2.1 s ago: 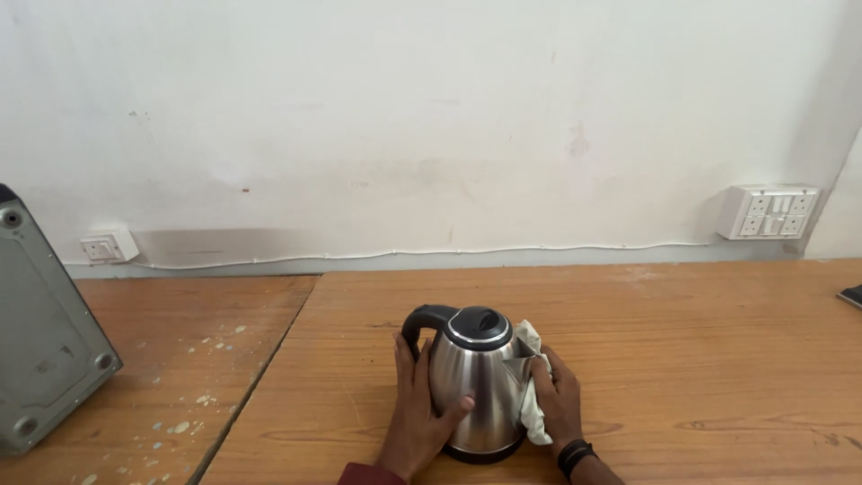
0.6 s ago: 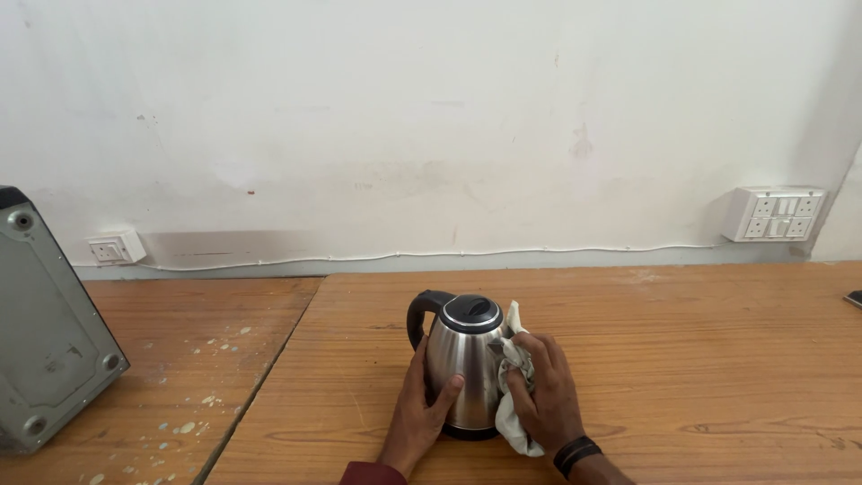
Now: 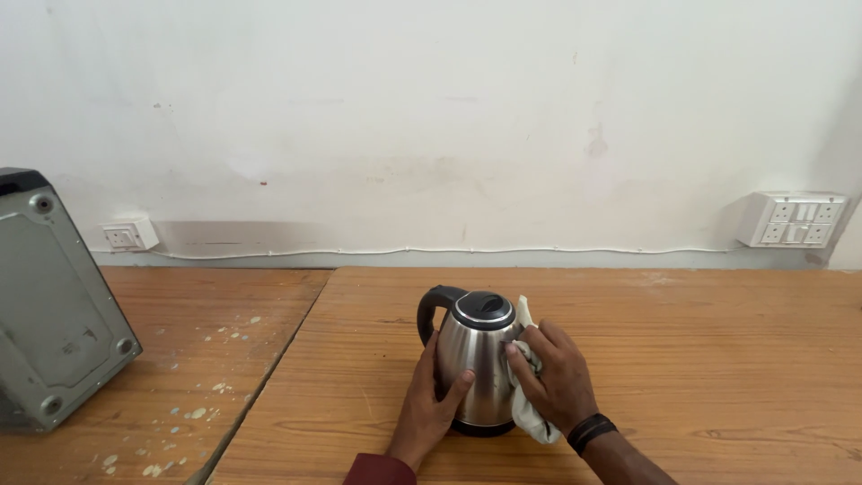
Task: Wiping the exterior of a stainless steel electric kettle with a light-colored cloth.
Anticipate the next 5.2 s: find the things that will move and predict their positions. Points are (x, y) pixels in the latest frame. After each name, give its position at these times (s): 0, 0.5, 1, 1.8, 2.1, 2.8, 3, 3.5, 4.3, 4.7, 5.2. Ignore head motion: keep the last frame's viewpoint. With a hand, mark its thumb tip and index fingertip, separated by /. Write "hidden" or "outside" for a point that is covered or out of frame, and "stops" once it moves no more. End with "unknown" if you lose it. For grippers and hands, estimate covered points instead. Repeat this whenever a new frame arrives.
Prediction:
stainless steel electric kettle: (481, 364) (481, 366) (481, 366) (481, 375) (483, 380) (475, 372) (466, 364) (513, 353) (476, 336) (483, 345) (496, 367)
light-colored cloth: (528, 375) (531, 375) (548, 383) (546, 395) (545, 395) (534, 399) (528, 397) (570, 370) (507, 350) (508, 354) (552, 356)
left hand: (470, 370)/(435, 333) (453, 360)/(433, 341) (450, 360)/(433, 343) (402, 343)/(392, 330) (425, 349)/(422, 356) (421, 345)/(410, 359) (404, 345)/(398, 350) (477, 378)/(467, 363) (470, 383)/(454, 348) (453, 381)/(444, 342) (441, 378)/(445, 354)
right hand: (515, 353)/(524, 349) (514, 334)/(521, 348) (499, 346)/(528, 371) (518, 350)/(528, 365) (529, 347)/(526, 332) (541, 377)/(539, 339) (529, 378)/(528, 344) (585, 362)/(600, 336) (493, 383)/(505, 344) (488, 385)/(502, 340) (563, 348)/(549, 343)

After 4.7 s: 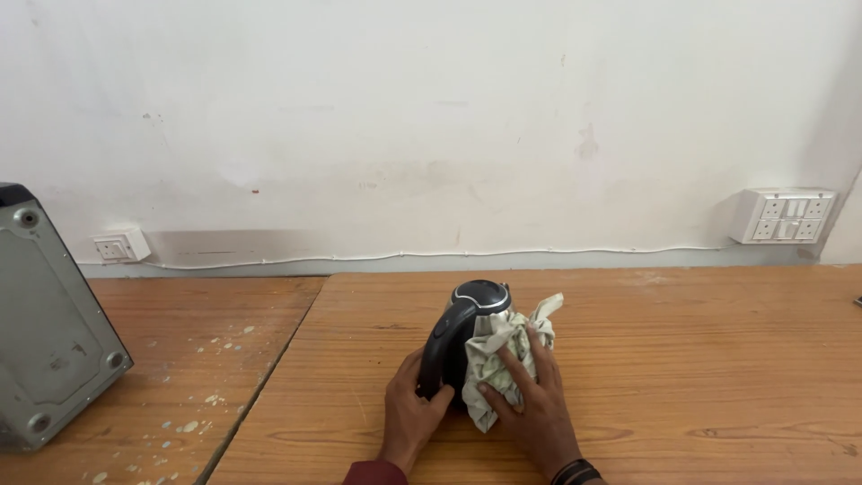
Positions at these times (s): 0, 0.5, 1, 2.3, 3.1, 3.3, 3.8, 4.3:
stainless steel electric kettle: (477, 349) (491, 370) (489, 358) (488, 405) (477, 390) (480, 390) (474, 378) (456, 374)
light-colored cloth: (502, 357) (547, 358) (501, 367) (550, 383) (539, 382) (541, 382) (532, 383) (497, 394)
left hand: (448, 386)/(438, 346) (435, 383)/(439, 358) (444, 392)/(443, 358) (422, 372)/(424, 360) (429, 364)/(432, 340) (471, 395)/(430, 337) (471, 392)/(426, 333) (479, 393)/(411, 327)
right hand: (482, 389)/(496, 344) (557, 350)/(544, 345) (484, 398)/(485, 363) (546, 380)/(538, 372) (541, 370)/(528, 368) (542, 366)/(528, 368) (537, 374)/(531, 356) (496, 413)/(498, 377)

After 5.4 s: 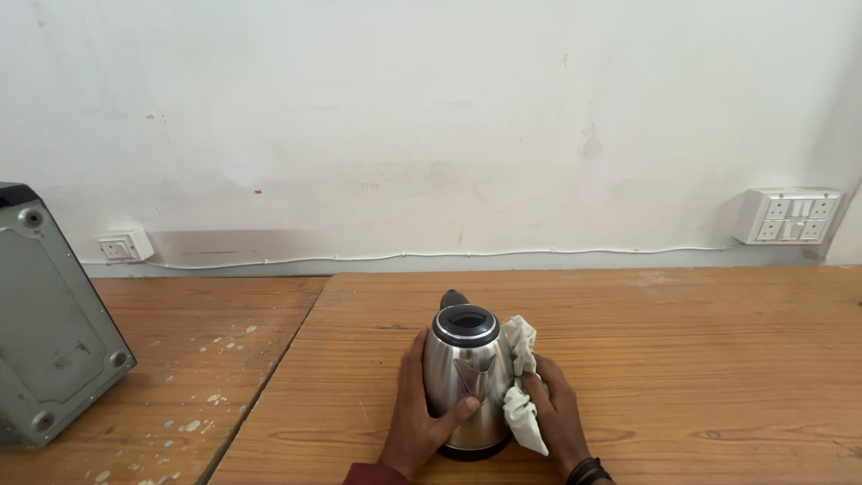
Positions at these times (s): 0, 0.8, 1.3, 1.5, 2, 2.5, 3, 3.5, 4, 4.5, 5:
stainless steel electric kettle: (467, 381) (456, 372) (469, 378) (460, 358) (479, 351) (480, 346) (475, 340) (499, 345) (469, 343) (481, 341) (495, 340)
light-colored cloth: (521, 383) (510, 391) (524, 381) (516, 386) (527, 376) (522, 381) (518, 383) (544, 364) (508, 399) (517, 390) (531, 374)
left hand: (474, 399)/(422, 329) (461, 382)/(404, 329) (458, 376)/(425, 330) (429, 359)/(413, 334) (474, 386)/(434, 335) (474, 383)/(435, 330) (474, 379)/(429, 332) (473, 383)/(452, 348) (476, 379)/(421, 332) (464, 371)/(437, 341) (491, 400)/(453, 335)
right hand: (528, 374)/(520, 359) (511, 385)/(515, 358) (530, 371)/(525, 357) (521, 376)/(519, 357) (531, 370)/(533, 350) (526, 374)/(532, 348) (522, 373)/(527, 352) (550, 359)/(559, 336) (514, 387)/(513, 359) (518, 384)/(519, 359) (536, 368)/(542, 339)

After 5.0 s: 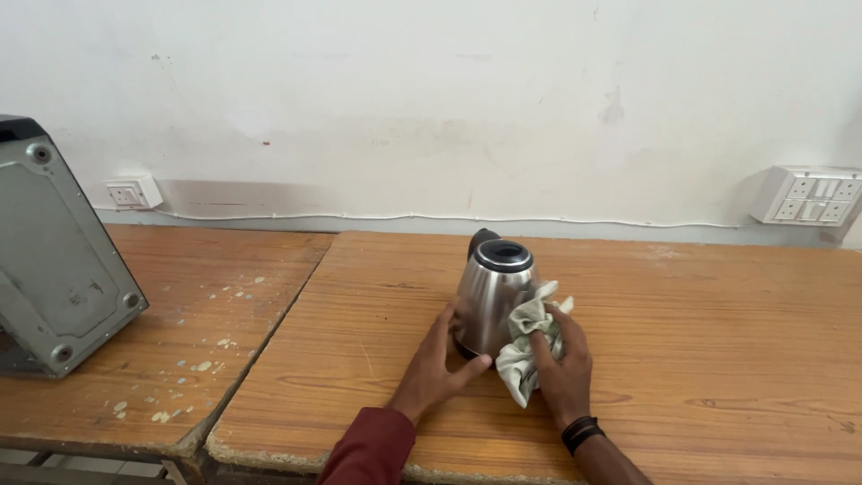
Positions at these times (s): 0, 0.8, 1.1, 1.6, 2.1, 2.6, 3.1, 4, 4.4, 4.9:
stainless steel electric kettle: (497, 304) (508, 304) (500, 304) (499, 312) (496, 315) (462, 278) (493, 313) (483, 293) (494, 309) (482, 329)
light-colored cloth: (529, 339) (542, 334) (541, 332) (551, 333) (552, 334) (524, 342) (544, 336) (535, 344) (535, 351) (540, 361)
left hand: (490, 361)/(455, 298) (472, 318)/(461, 300) (446, 276)/(416, 249) (442, 286)/(440, 302) (426, 284)/(434, 319) (434, 282)/(421, 284) (442, 296)/(422, 263) (433, 301)/(426, 278) (437, 311)/(444, 288) (432, 293)/(400, 281)
right hand: (535, 334)/(543, 307) (540, 324)/(561, 299) (546, 319)/(563, 301) (557, 314)/(552, 306) (556, 313)/(551, 323) (520, 326)/(531, 307) (552, 314)/(555, 299) (551, 313)/(544, 301) (527, 317)/(546, 300) (540, 321)/(554, 303)

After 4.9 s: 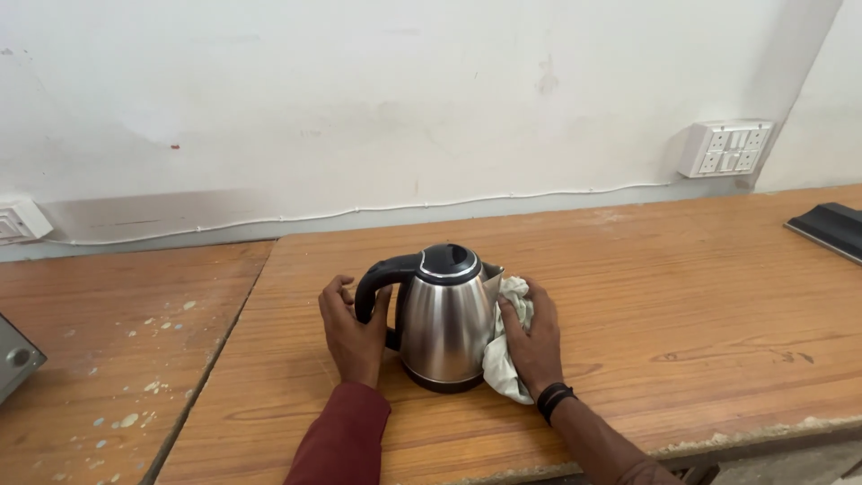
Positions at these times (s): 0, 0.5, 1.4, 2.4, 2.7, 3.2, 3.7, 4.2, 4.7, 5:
stainless steel electric kettle: (446, 318) (446, 310) (422, 301) (424, 302) (430, 296) (431, 298) (433, 305) stops
light-colored cloth: (508, 341) (507, 342) (470, 328) (467, 332) (474, 329) (479, 334) stops
left hand: (389, 288)/(352, 280) (380, 289)/(368, 272) (381, 287)/(388, 269) (401, 291)/(388, 272) (392, 292)/(383, 277) (386, 291)/(350, 270) (387, 296)/(370, 266) (385, 293)/(377, 269) (384, 297)/(362, 272) (384, 295)/(371, 274)
right hand: (504, 301)/(515, 280) (508, 298)/(506, 291) (462, 334)/(478, 279) (457, 347)/(463, 293) (461, 335)/(474, 282) (467, 329)/(481, 281) (472, 327)/(485, 280) stops

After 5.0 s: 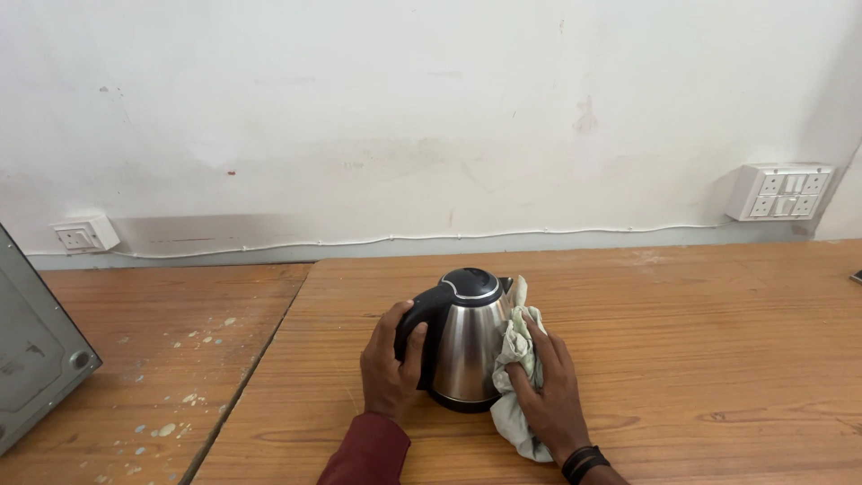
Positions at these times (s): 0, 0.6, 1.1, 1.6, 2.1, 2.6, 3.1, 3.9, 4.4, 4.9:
light-colored cloth: (520, 375) (522, 376) (520, 376) (521, 376) (521, 376) (521, 377) (519, 377) (492, 380) (484, 382) (478, 383)
right hand: (511, 364)/(524, 318) (512, 365)/(524, 319) (512, 365)/(525, 319) (513, 364)/(525, 317) (512, 366)/(527, 322) (512, 366)/(525, 321) (512, 371)/(523, 320) (486, 397)/(478, 344) (474, 405)/(465, 358) (474, 410)/(457, 365)

